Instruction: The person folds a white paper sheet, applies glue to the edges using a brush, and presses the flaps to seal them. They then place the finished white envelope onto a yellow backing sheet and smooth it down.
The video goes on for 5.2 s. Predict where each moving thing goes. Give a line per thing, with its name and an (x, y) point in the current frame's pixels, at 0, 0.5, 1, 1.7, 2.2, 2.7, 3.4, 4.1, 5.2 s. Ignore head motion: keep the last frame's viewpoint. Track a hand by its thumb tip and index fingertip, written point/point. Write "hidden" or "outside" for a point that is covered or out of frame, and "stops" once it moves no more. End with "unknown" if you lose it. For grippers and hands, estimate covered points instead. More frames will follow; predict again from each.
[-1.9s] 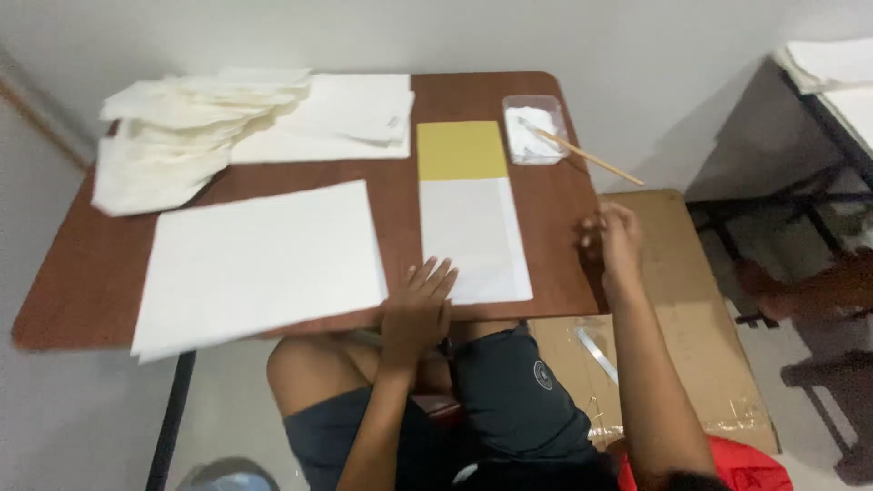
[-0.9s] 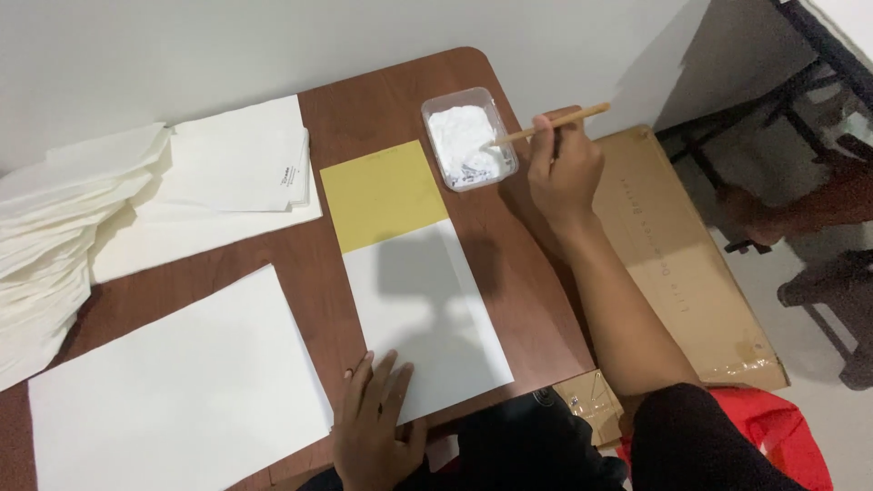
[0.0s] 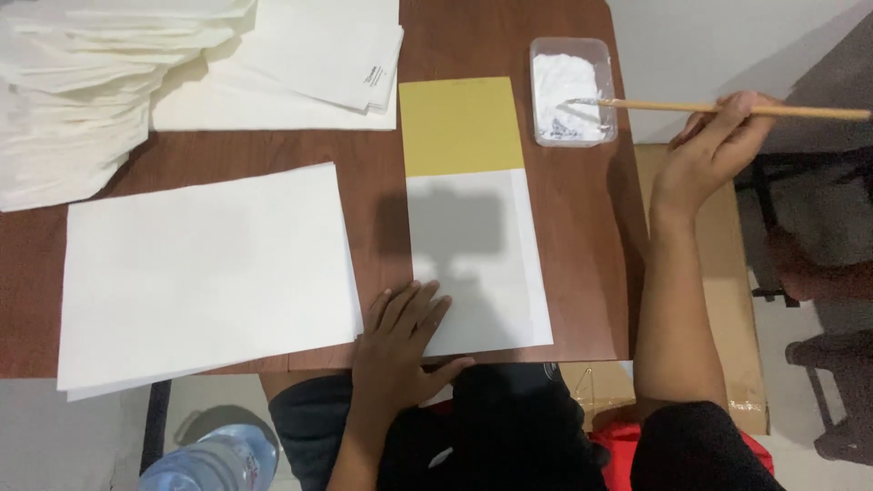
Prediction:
wooden glue brush: (716, 109) (688, 113) (686, 119) (676, 123) (676, 123) (676, 123) hidden hidden hidden
folded white paper envelope: (477, 262) (477, 262) (477, 262) (475, 252) (467, 253) (472, 257) (464, 273) (463, 281) (467, 283)
left hand: (475, 357)/(448, 301) (446, 340)/(458, 326) (439, 331)/(477, 294) (463, 312)/(482, 298) (465, 308)/(473, 296) (445, 320)/(461, 298) (451, 302)/(463, 287) (459, 287)/(447, 294) (465, 270)/(459, 272)
right hand: (749, 100)/(724, 109) (676, 101)/(664, 110) (638, 113)/(643, 113) (587, 200)/(576, 209) (528, 322)/(513, 287) (539, 324)/(525, 295) (515, 323)/(506, 295) (494, 314)/(490, 301) (480, 270)/(486, 278)

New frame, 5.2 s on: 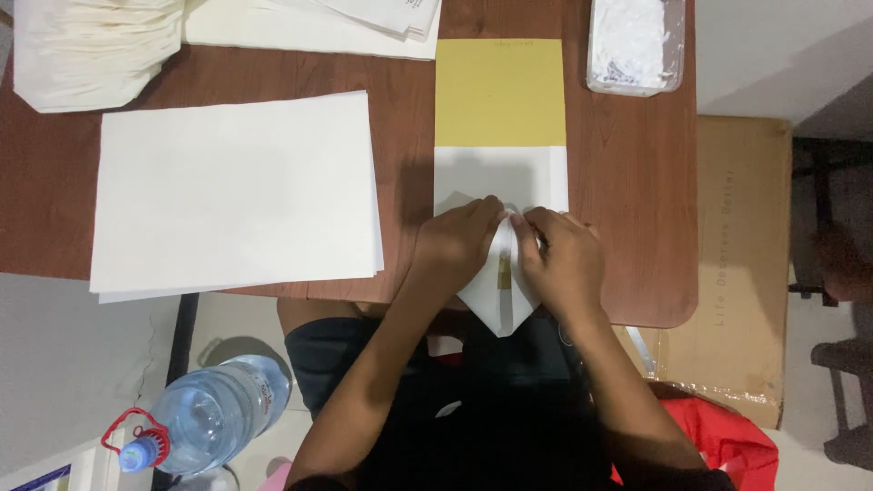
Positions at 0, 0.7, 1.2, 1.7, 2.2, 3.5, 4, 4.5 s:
folded white paper envelope: (501, 229) (503, 211) (501, 205) (497, 203) (496, 220) stops
left hand: (503, 210)/(496, 213) (486, 269)/(487, 225) (501, 315)/(488, 219) (498, 319)/(509, 203) (502, 279)/(504, 200) (509, 268)/(493, 194) (468, 232)/(496, 184) (472, 240)/(502, 206)
right hand: (518, 214)/(521, 225) (512, 202)/(522, 210) (518, 232)/(525, 214) (507, 289)/(509, 236) (727, 345)/(718, 347) (550, 269)/(562, 280) (614, 317)/(642, 313) (817, 278)/(826, 323)

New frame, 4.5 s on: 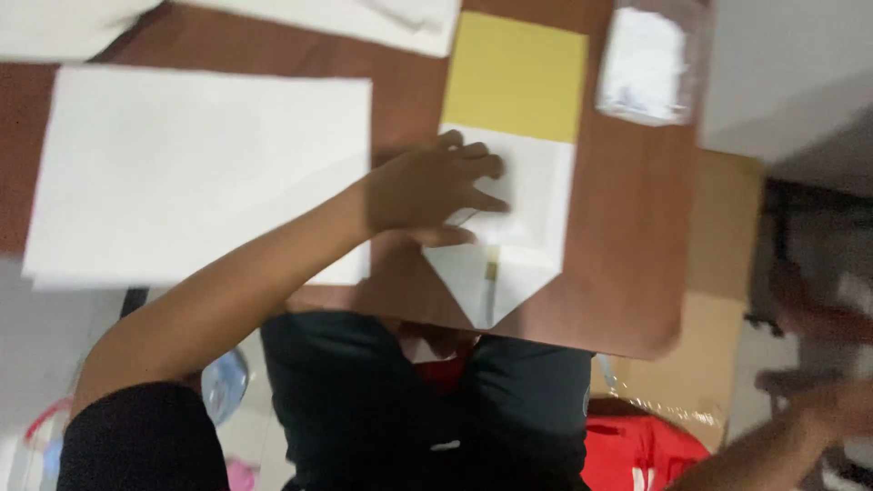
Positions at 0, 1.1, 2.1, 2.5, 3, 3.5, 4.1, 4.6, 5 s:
wooden glue brush: hidden (818, 85) (697, 82) (728, 86) (748, 79) (764, 79) (768, 75) (780, 76) (762, 80)
clear plastic tub of white glue: (652, 61) (652, 61) (623, 57) (627, 64) stops
right hand: (784, 310)/(788, 353) (772, 53)/(751, 64) (672, 79)/(687, 42) (702, 55)/(706, 43) (709, 52)/(682, 59) (728, 56)/(694, 61) (725, 54)/(704, 74) (742, 54)/(713, 77) (747, 55)/(718, 75)

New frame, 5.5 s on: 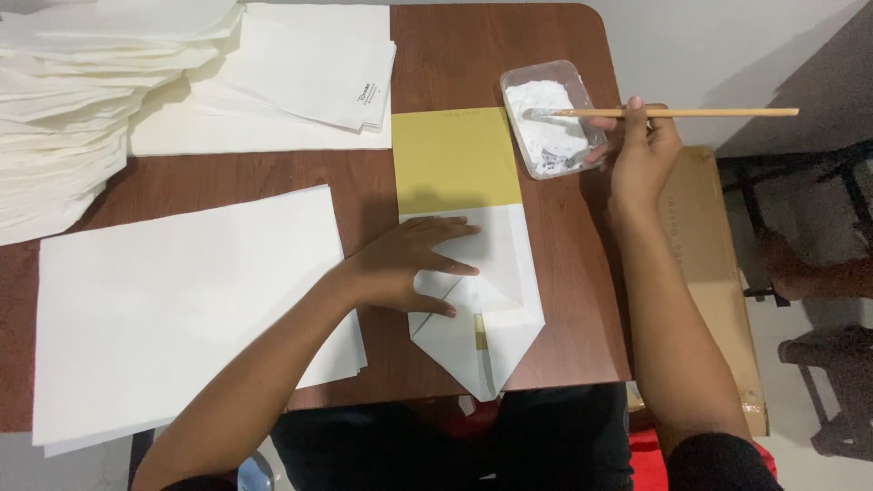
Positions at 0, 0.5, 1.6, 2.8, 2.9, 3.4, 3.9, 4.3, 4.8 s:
wooden glue brush: (662, 113) (663, 113) (678, 115) (651, 122) (646, 124) (632, 124) (621, 124) (635, 167) (581, 287)
left hand: (450, 318)/(470, 276) (449, 316)/(470, 275) (449, 318)/(470, 276) (449, 317)/(471, 276) (449, 317)/(472, 277) (448, 317)/(469, 276) (447, 320)/(473, 276) (445, 325)/(470, 278) (436, 336)/(464, 278)
right hand: (637, 100)/(619, 114) (627, 100)/(612, 120) (666, 105)/(646, 112) (623, 106)/(610, 123) (623, 107)/(610, 123) (627, 112)/(612, 121) (631, 106)/(616, 128) (640, 163)/(643, 166) (599, 293)/(588, 292)

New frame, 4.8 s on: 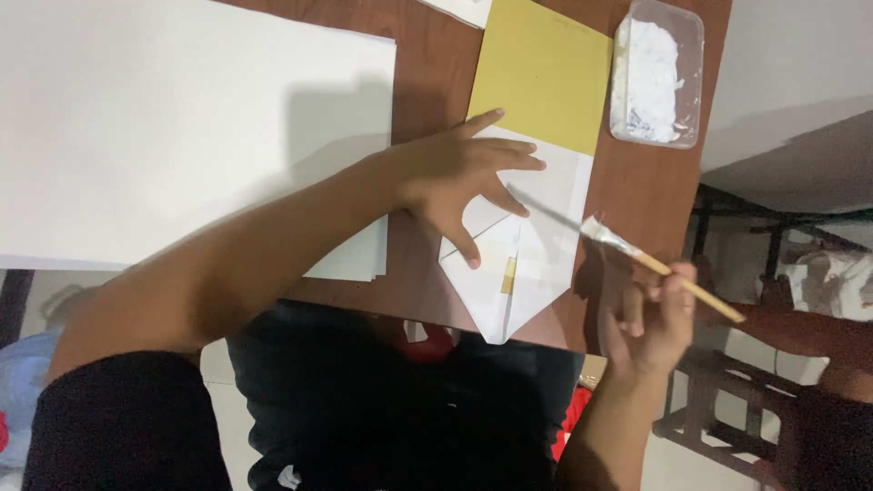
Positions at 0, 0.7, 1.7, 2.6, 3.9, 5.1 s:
wooden glue brush: (660, 269) (666, 280) (674, 302) (670, 317) (671, 337) (716, 311)
right hand: (675, 279)/(671, 276) (632, 266)/(617, 264) (626, 278)/(612, 273) (626, 292)/(610, 282) (621, 293)/(609, 294) (658, 277)/(633, 282)

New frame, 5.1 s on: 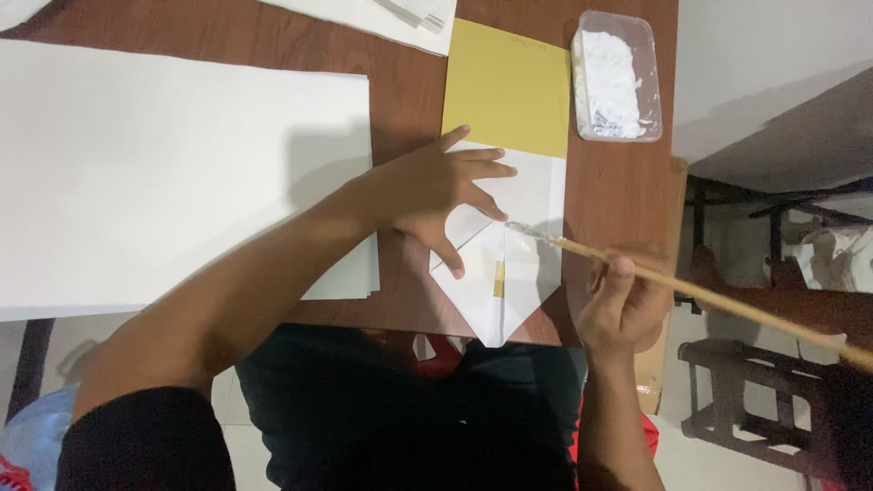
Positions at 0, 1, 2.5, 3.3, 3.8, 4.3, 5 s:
wooden glue brush: (682, 286) (642, 307) (656, 336) (613, 335) (697, 265) (663, 147) (667, 142)
left hand: (454, 279)/(500, 223) (453, 280)/(501, 221) (458, 288)/(497, 218) (464, 292)/(497, 217) (459, 289)/(504, 215) (463, 281)/(500, 211) (486, 257)/(487, 214)
right hand: (623, 260)/(605, 269) (593, 291)/(579, 282) (599, 281)/(585, 285) (564, 285)/(553, 282) (676, 235)/(664, 224) (660, 140)/(648, 126) (533, 264)/(531, 247)

